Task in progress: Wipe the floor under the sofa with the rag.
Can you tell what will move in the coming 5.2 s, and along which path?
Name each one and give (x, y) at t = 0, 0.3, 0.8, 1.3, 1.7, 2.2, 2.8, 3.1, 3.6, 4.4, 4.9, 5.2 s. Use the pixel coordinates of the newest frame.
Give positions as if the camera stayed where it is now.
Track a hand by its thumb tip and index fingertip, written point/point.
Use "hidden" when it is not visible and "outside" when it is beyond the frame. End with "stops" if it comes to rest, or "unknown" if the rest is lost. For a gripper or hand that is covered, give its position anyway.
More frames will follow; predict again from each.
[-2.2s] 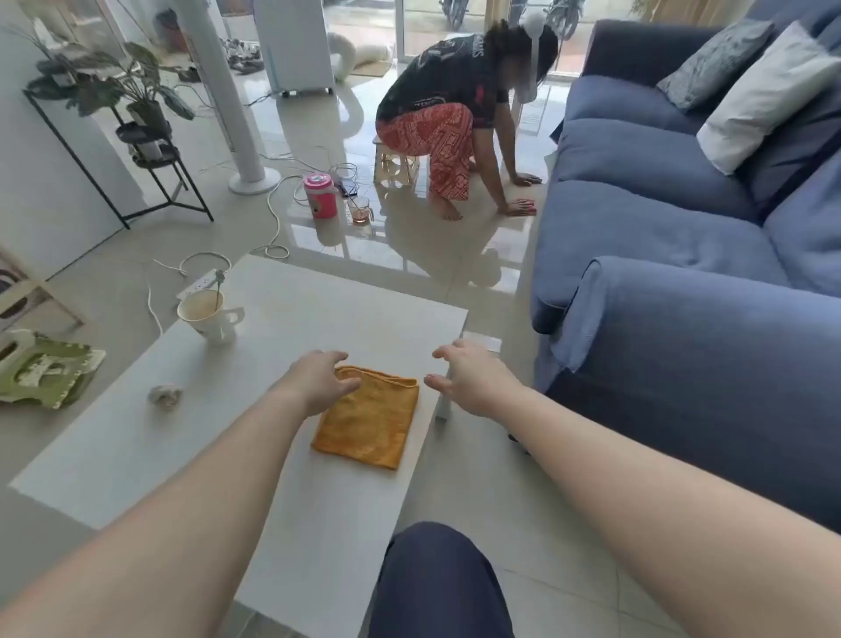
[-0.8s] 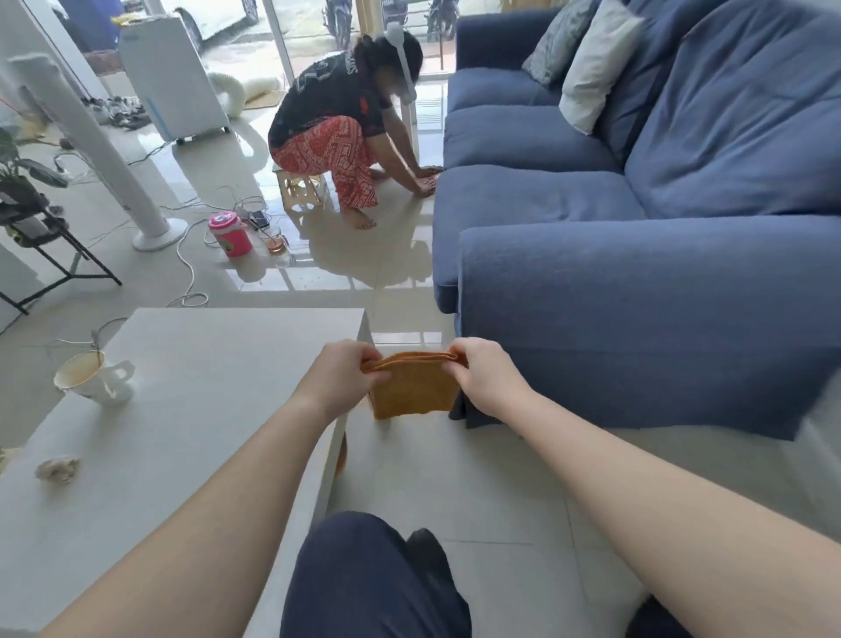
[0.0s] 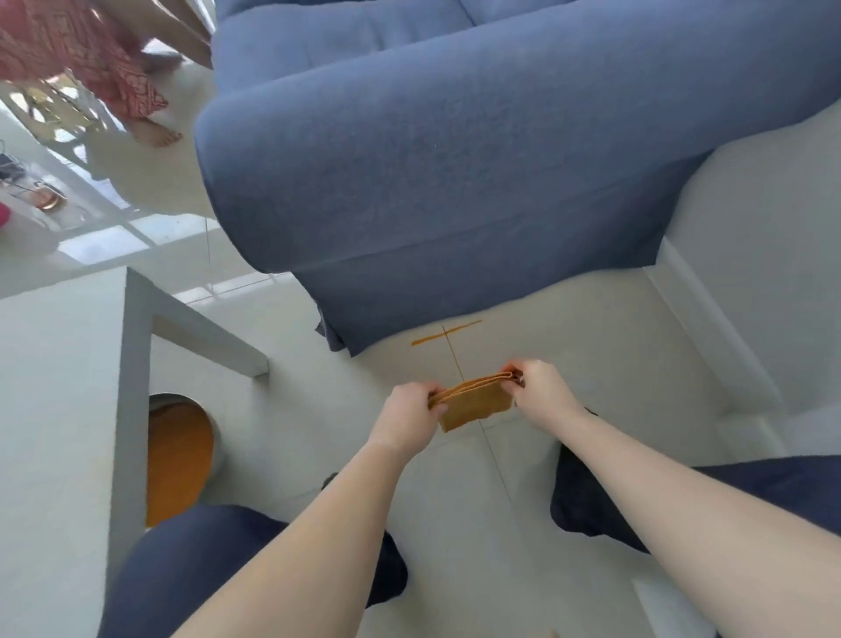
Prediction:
folded orange rag: (476, 401) (488, 411) (491, 392) (490, 387) (507, 355) (501, 327) (496, 333) (493, 324) (486, 326) (480, 327) (475, 325) (472, 334)
left hand: (443, 401)/(449, 404) (459, 409)/(465, 412) (466, 375)/(468, 376) (421, 401)/(396, 364) (421, 426)/(385, 376) (420, 425)/(383, 375) (420, 424)/(384, 375) (422, 419)/(377, 374) stops
right hand: (505, 383)/(500, 383) (516, 397)/(512, 398) (514, 371)/(510, 373) (472, 400)/(467, 370) (483, 367)/(492, 339) (477, 336)/(483, 313) (474, 346)/(478, 320) (468, 331)/(477, 309) (464, 336)/(469, 312) (457, 337)/(460, 313) (451, 335)/(456, 311) (450, 347)/(452, 320)

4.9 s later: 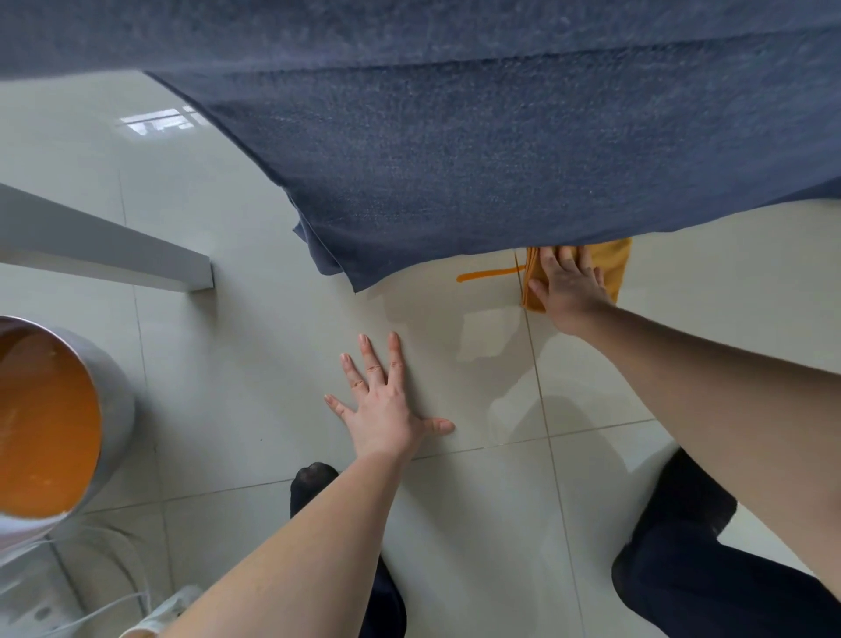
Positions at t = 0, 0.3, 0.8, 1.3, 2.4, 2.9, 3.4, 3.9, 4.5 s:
folded orange rag: (576, 270) (567, 286) (559, 283) (550, 276) (529, 296) (518, 287) (506, 276) (503, 301) (457, 316)
left hand: (457, 425)/(386, 334) (458, 424)/(386, 333) (457, 424)/(385, 333) (456, 424)/(382, 334) (455, 422)/(382, 334) (455, 423)/(384, 334) (436, 432)/(362, 348) stops
right hand: (529, 279)/(544, 235) (523, 299)/(535, 251) (516, 298)/(525, 249) (508, 288)/(517, 242) (489, 314)/(498, 267) (480, 300)/(485, 252) (466, 289)/(472, 244) (482, 329)/(470, 286) (429, 343)/(421, 300)

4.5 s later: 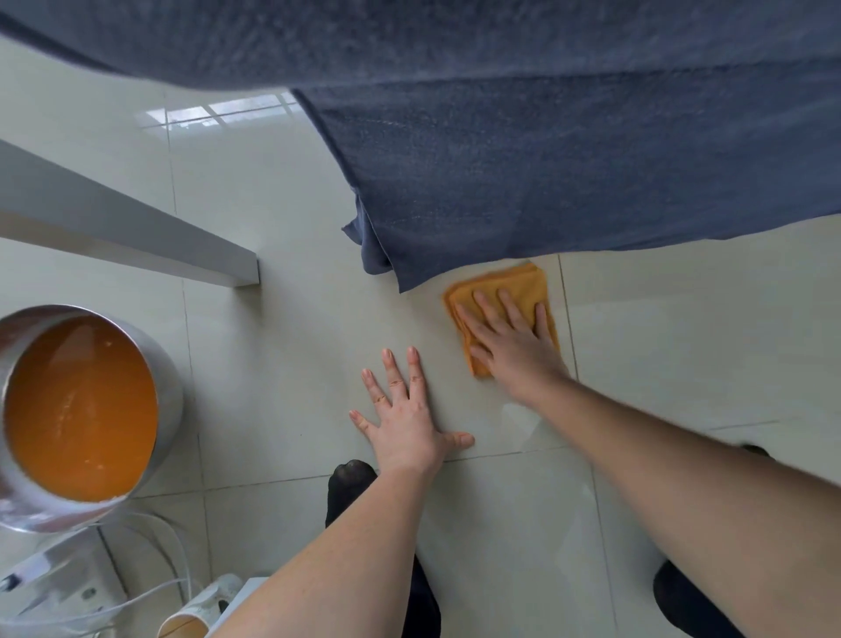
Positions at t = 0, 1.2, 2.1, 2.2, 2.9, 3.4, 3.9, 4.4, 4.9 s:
folded orange rag: (502, 318) (490, 283) (455, 321) (481, 373) (530, 337) (727, 335) (649, 348) (591, 384) (545, 362)
left hand: (476, 436)/(403, 349) (456, 436)/(381, 354) (446, 447)/(380, 358) (441, 453)/(377, 361) (465, 432)/(389, 360) (465, 430)/(389, 359) (465, 429)/(391, 358) (465, 431)/(391, 359) (457, 394)/(399, 356)
right hand: (473, 344)/(466, 301) (454, 283)/(448, 266) (432, 354)/(416, 316) (461, 418)/(442, 372) (488, 360)/(490, 315) (672, 337)/(696, 303) (622, 366)/(629, 323) (540, 386)/(560, 349) (571, 355)/(561, 340)

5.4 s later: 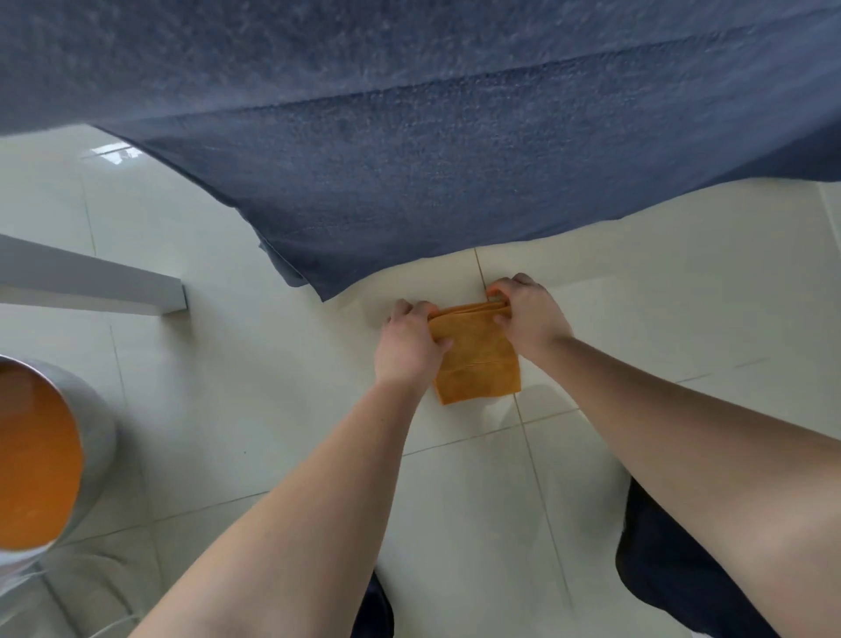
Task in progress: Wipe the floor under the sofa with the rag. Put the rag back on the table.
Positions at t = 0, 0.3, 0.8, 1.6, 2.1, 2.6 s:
folded orange rag: (474, 353) (476, 357) (492, 360) hidden hidden hidden
left hand: (448, 336)/(435, 312) (445, 337)/(437, 320) (449, 357)/(453, 352) unknown
right hand: (501, 316)/(491, 298) (500, 314)/(494, 311) (540, 353)/(531, 345) unknown

